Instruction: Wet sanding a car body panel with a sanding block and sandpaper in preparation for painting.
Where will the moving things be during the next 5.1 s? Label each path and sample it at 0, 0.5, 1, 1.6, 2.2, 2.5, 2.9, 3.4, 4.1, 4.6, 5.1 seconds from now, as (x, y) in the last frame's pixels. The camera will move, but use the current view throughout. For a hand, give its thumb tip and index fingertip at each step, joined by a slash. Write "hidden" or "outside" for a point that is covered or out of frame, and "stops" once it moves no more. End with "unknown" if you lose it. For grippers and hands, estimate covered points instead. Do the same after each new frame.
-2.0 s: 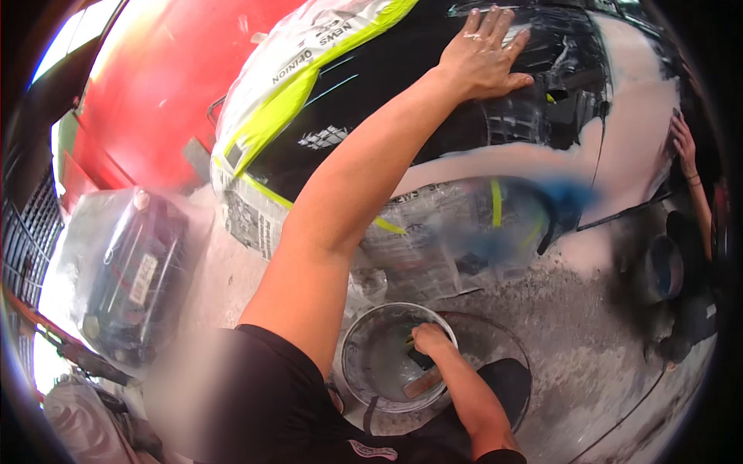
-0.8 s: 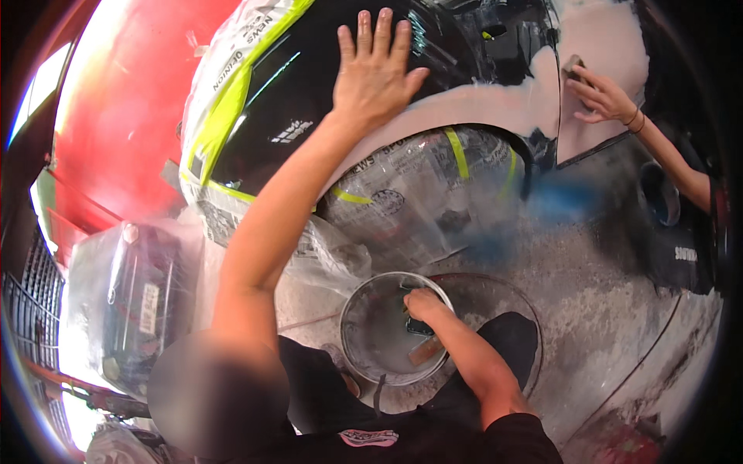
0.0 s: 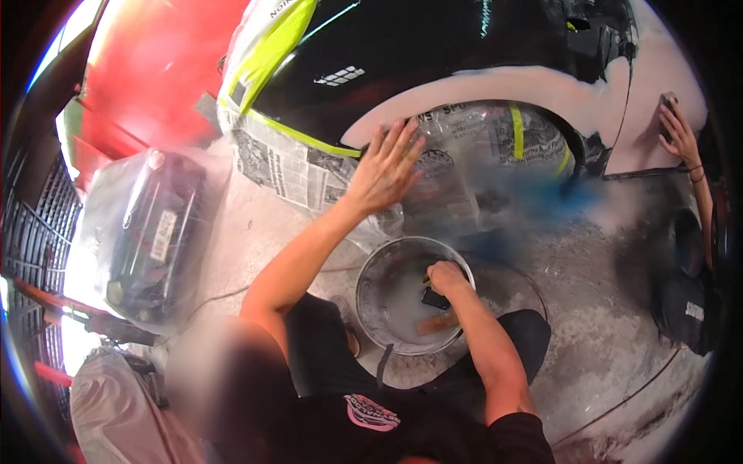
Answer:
left hand: (419, 175)/(427, 137) (488, 122)/(484, 71) (402, 185)/(398, 152) (424, 308)/(419, 314) (368, 30)/(359, 9) (323, 105)/(299, 75) (311, 96)/(276, 89) (368, 122)/(323, 109) (417, 286)/(417, 275) (393, 256)/(388, 227) (405, 264)/(398, 242)
right hand: (436, 281)/(433, 280) (437, 282)/(434, 281) (438, 281)/(434, 281) (445, 282)/(442, 281) (445, 281)/(443, 282) (444, 282)/(443, 282) (444, 283)/(443, 281) (445, 285)/(443, 282) (442, 285)/(442, 281) (443, 276)/(441, 273) (459, 281)/(456, 274)

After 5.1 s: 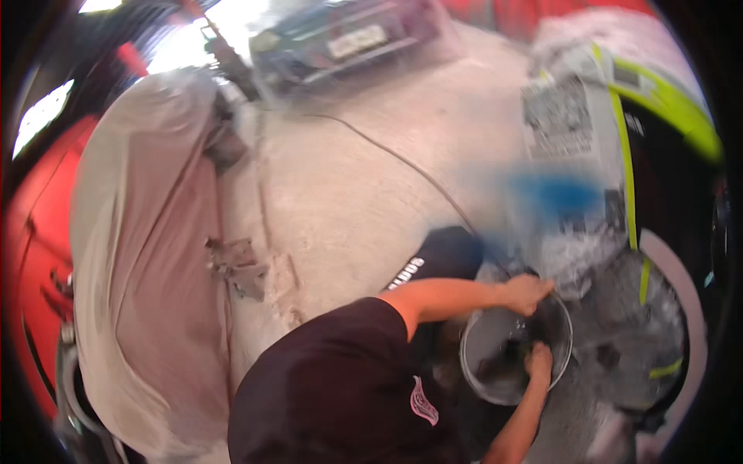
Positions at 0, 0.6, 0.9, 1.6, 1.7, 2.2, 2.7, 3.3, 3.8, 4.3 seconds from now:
black sanding block: (517, 350) hidden hidden (501, 305) stops
right hand: (529, 354)/(533, 347) (510, 361)/(511, 356) (485, 353)/(487, 351) (473, 352)/(479, 349) (474, 350)/(480, 346) (473, 349)/(478, 347) (480, 357)/(485, 357) (477, 353)/(484, 351) (481, 356)/(486, 355) (477, 350)/(482, 347)

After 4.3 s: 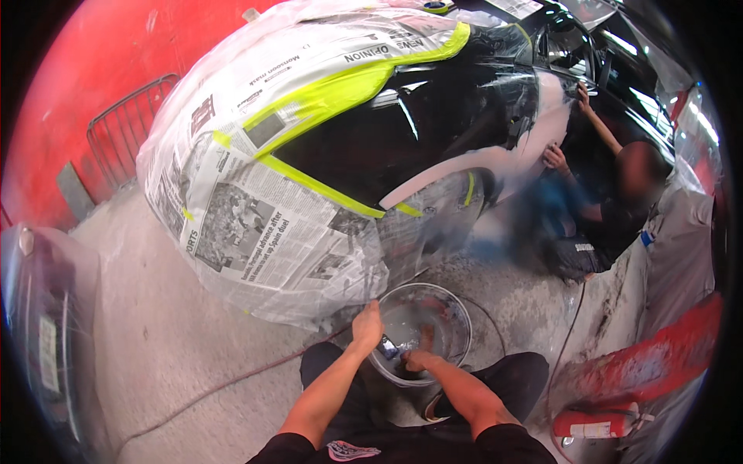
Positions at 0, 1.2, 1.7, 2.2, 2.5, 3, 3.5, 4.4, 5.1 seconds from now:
black sanding block: (388, 348) (388, 348) (399, 341) (410, 334) (408, 333) (395, 327) (390, 323) (386, 325) (402, 317)
left hand: (381, 319)/(379, 307) (378, 317)/(377, 305) (391, 348)/(393, 340) (399, 339)/(399, 334) (399, 337)/(399, 336) (399, 339)/(400, 334) (394, 340)/(392, 339) stops
right hand: (412, 363)/(407, 359) (410, 347)/(411, 336) (393, 355)/(391, 350) (411, 334)/(406, 330) (410, 337)/(407, 331) (410, 340)/(408, 338) (419, 345)/(414, 340) (396, 346)/(398, 347) (402, 340)/(402, 342)

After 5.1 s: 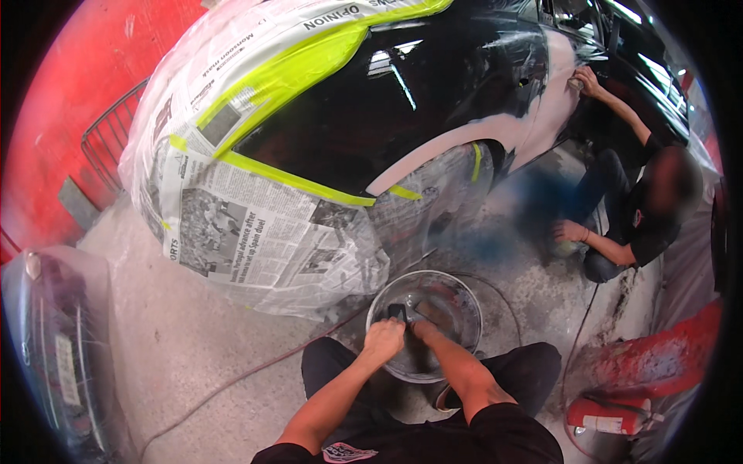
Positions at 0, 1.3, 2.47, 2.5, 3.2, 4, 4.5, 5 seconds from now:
black sanding block: (396, 313) (388, 305) (411, 301) stops
left hand: (395, 332)/(393, 330) (402, 324)/(402, 321) (402, 332)/(398, 331) (409, 331)/(407, 330) (560, 306)/(545, 289) outside outside outside
right hand: (405, 328)/(405, 329) (414, 320)/(415, 319) (397, 325)/(390, 329) (405, 321)/(397, 326) (497, 266)/(484, 270) (559, 422)/(559, 403) (563, 426)/(560, 424) (559, 429)/(555, 426)

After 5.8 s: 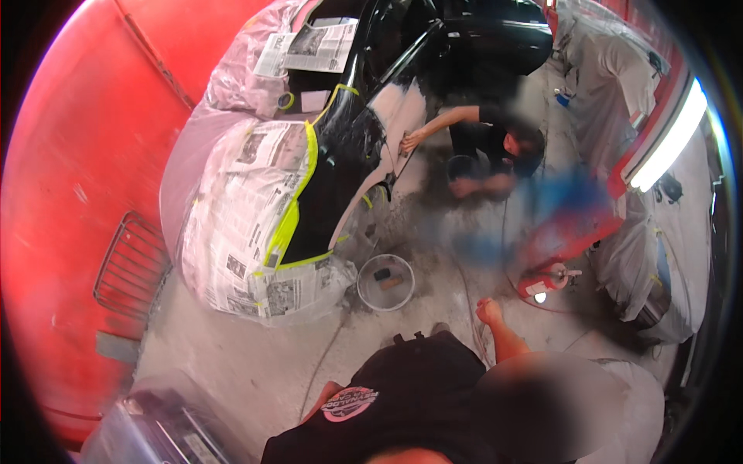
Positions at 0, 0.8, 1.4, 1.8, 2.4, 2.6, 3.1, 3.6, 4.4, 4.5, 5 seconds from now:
left hand: (346, 386)/(344, 388) (334, 381)/(333, 382) (326, 381)/(324, 382) (325, 375)/(322, 375) (333, 365)/(334, 360) (343, 361)/(345, 355) (326, 361)/(338, 358) (325, 384)/(338, 374) (331, 376)/(343, 366) (335, 373)/(347, 363) (366, 364)/(375, 354)
right hand: (479, 306)/(479, 305) (475, 344)/(477, 339) (460, 360)/(462, 352) (465, 359)/(465, 356) (464, 367)/(470, 359) (457, 368)/(467, 361) (450, 394)/(434, 400) (449, 398)/(433, 399) (448, 394)/(444, 391) (453, 390)/(446, 389) (485, 356)/(475, 358)

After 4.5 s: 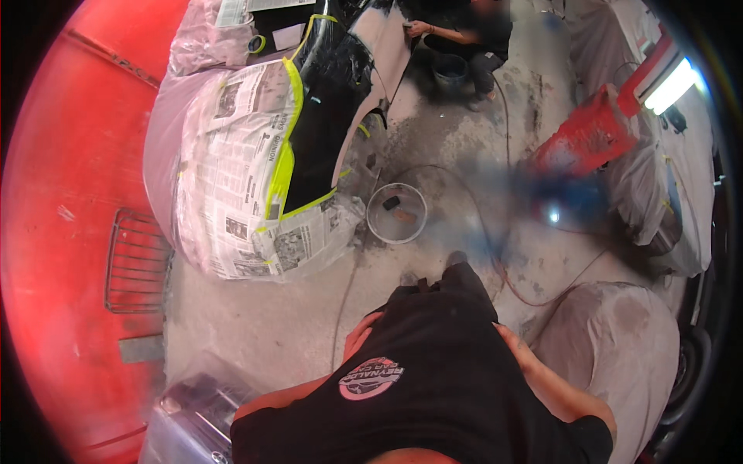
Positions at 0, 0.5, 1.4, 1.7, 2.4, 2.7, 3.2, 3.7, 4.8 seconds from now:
left hand: (367, 324)/(377, 310) (400, 307)/(406, 294) (419, 318)/(421, 305) (391, 309)/(397, 295) (343, 287)/(352, 275) (342, 281)/(351, 269) (339, 279)/(348, 267) (337, 282)/(347, 272) (335, 287)/(345, 277)
right hand: (496, 324)/(486, 323) (528, 283)/(515, 286) (536, 271)/(522, 278) (516, 277)/(502, 284) (475, 306)/(460, 305) (472, 310)/(458, 307) (470, 304)/(454, 302) (463, 302)/(449, 303) (452, 309)/(438, 314)

